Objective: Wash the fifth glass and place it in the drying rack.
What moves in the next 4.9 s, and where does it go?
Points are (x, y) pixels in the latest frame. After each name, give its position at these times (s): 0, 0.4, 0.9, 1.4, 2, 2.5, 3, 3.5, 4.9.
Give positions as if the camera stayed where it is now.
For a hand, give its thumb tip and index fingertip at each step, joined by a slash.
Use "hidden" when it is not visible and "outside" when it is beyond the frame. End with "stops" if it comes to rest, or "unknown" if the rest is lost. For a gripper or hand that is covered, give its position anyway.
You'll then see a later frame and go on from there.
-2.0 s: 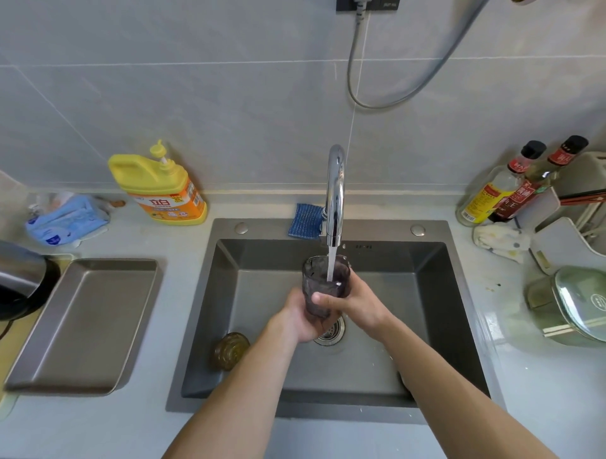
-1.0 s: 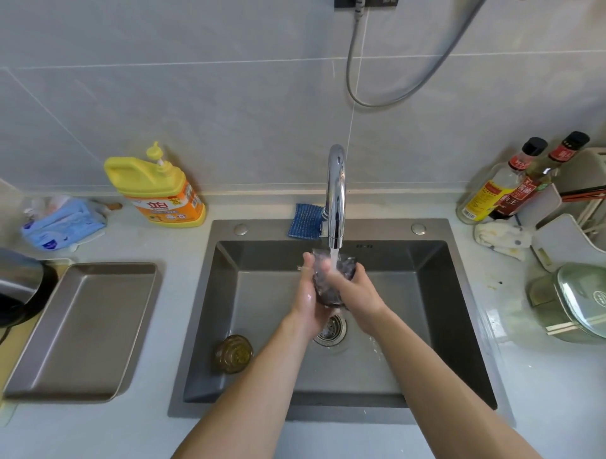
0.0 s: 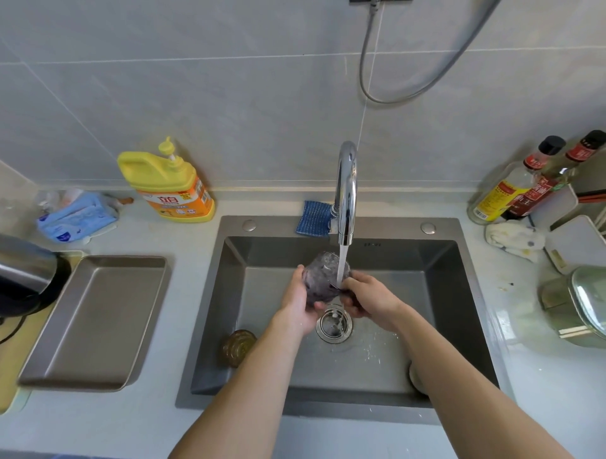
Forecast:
dark gray glass tumbler: (327, 278) (339, 285) (339, 280) (331, 276) (335, 267) (337, 286) (332, 291) stops
left hand: (307, 267)/(328, 280) (331, 290)/(356, 305) (337, 244)/(339, 265) (308, 263)/(323, 276) (318, 252)/(350, 271) (314, 262)/(348, 295) (330, 271)/(343, 284) (321, 267)/(334, 285) (321, 281)/(342, 287)
right hand: (345, 288)/(340, 289) (360, 247)/(335, 264) (332, 268)/(346, 257) (328, 262)/(337, 257) (353, 242)/(347, 256) (326, 290)/(329, 255) (343, 288)/(349, 290) (335, 295)/(339, 287) (348, 276)/(341, 277)

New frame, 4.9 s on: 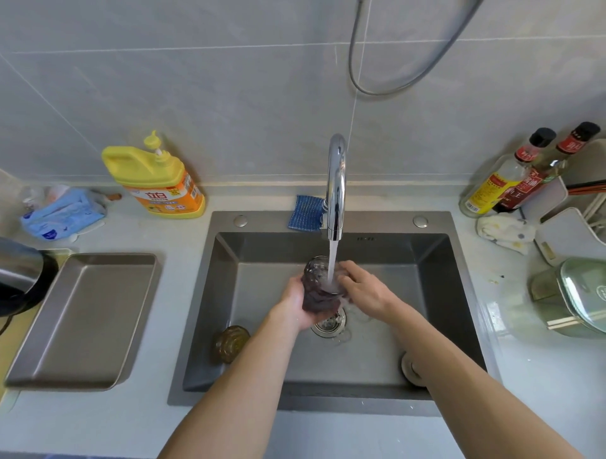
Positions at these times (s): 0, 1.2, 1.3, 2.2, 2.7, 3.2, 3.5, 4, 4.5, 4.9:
dark gray glass tumbler: (322, 285) (334, 272) (328, 287) (323, 277) (341, 273) (322, 281) (320, 277) (319, 282) (326, 289) (339, 311)
left hand: (313, 276)/(334, 282) (319, 269)/(326, 274) (318, 282)/(325, 273) (319, 254)/(336, 265) (344, 260)/(353, 262) (310, 250)/(335, 264) (343, 277)/(328, 263) (336, 301)/(314, 260) (327, 269)/(340, 290) (339, 285)/(352, 313)
right hand: (339, 271)/(333, 272) (332, 300)/(342, 251) (329, 318)/(332, 267) (319, 260)/(335, 273) (347, 245)/(352, 243) (316, 247)/(326, 248) (342, 247)/(322, 250) (333, 236)/(321, 234) (328, 265)/(325, 270) (345, 288)/(341, 300)

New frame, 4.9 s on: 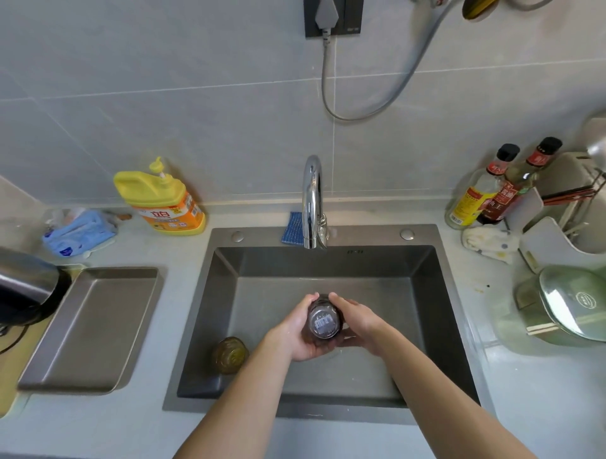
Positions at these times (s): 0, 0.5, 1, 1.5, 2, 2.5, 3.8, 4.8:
dark gray glass tumbler: (324, 319) (320, 318) (333, 322) (417, 385) outside hidden hidden hidden
left hand: (324, 294)/(337, 321) (336, 342)/(316, 302) (330, 350)/(335, 313) (405, 435)/(419, 380) outside unknown
right hand: (329, 296)/(326, 309) (336, 332)/(327, 311) (347, 343)/(346, 323) (422, 434)/(449, 405) outside unknown

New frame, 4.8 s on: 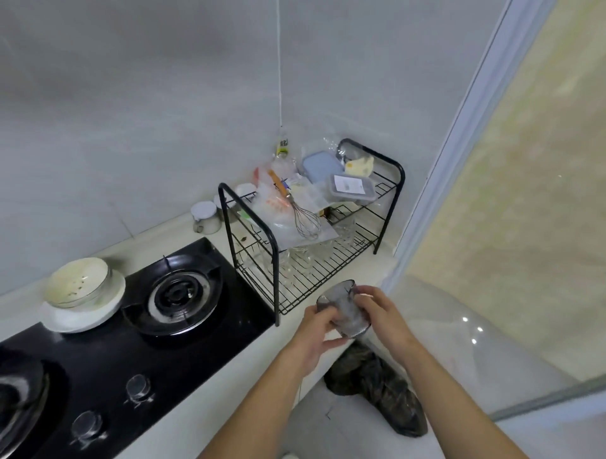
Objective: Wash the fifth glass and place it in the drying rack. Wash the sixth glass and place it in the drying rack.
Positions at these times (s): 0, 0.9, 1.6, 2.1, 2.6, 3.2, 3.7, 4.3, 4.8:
dark gray glass tumbler: (344, 309) (308, 276) (301, 278) (296, 272) (296, 272) hidden hidden hidden hidden
left hand: (342, 313)/(334, 308) (314, 270)/(319, 280) (303, 266)/(295, 275) (291, 299)/(281, 296) outside unknown
right hand: (357, 299)/(351, 293) (318, 269)/(313, 269) (307, 262)/(305, 271) (296, 272)/(300, 274) outside unknown

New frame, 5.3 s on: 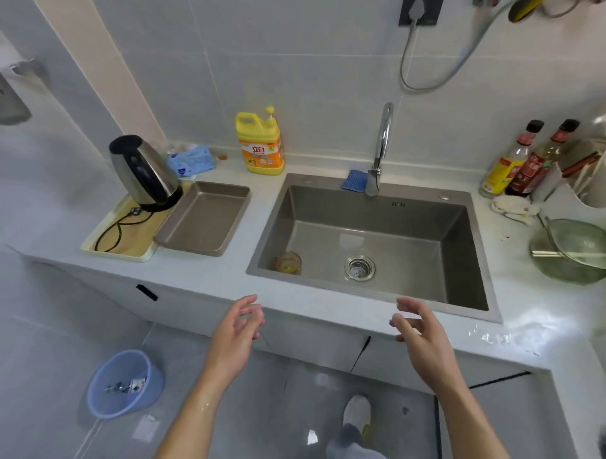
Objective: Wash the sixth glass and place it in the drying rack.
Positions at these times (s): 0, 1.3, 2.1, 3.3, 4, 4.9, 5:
amber glass tumbler: (288, 264) (290, 266) (354, 219) (375, 202) (365, 205) (374, 197) (372, 197)
left hand: (259, 312)/(259, 298) (306, 271)/(283, 251) (360, 221)/(350, 207) (368, 192)/(384, 203) (367, 191)/(371, 206) (364, 184)/(378, 201) (365, 182)/(379, 201)
right hand: (398, 317)/(396, 303) (345, 265)/(345, 263) (373, 184)/(373, 172) (381, 179)/(385, 193) (359, 210)/(352, 209) (366, 197)/(363, 206) (365, 200)/(362, 206)

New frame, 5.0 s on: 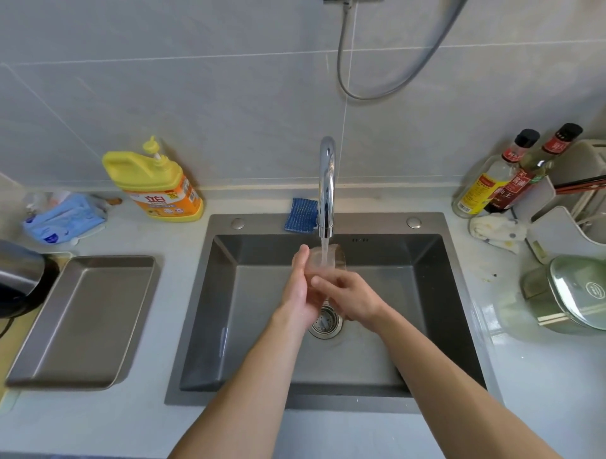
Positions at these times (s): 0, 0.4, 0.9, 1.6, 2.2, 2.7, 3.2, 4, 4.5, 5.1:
amber glass tumbler: (325, 267) (322, 271) (330, 268) (332, 265) (324, 285) (321, 273) (318, 273) (320, 273) stops
left hand: (311, 247)/(335, 267) (305, 248)/(331, 267) (332, 266)/(344, 282) (320, 261)/(334, 263) (320, 252)/(341, 266) (306, 252)/(328, 268) (305, 250)/(326, 269) (307, 252)/(326, 271) (307, 250)/(328, 268) (310, 249)/(318, 258)
right hand: (315, 280)/(312, 288) (307, 282)/(303, 288) (309, 288)/(345, 234) (310, 288)/(332, 241) (327, 249)/(334, 268) (312, 294)/(311, 279) (310, 279)/(313, 276) (314, 291)/(306, 281) (313, 283)/(305, 282) (317, 263)/(323, 263)

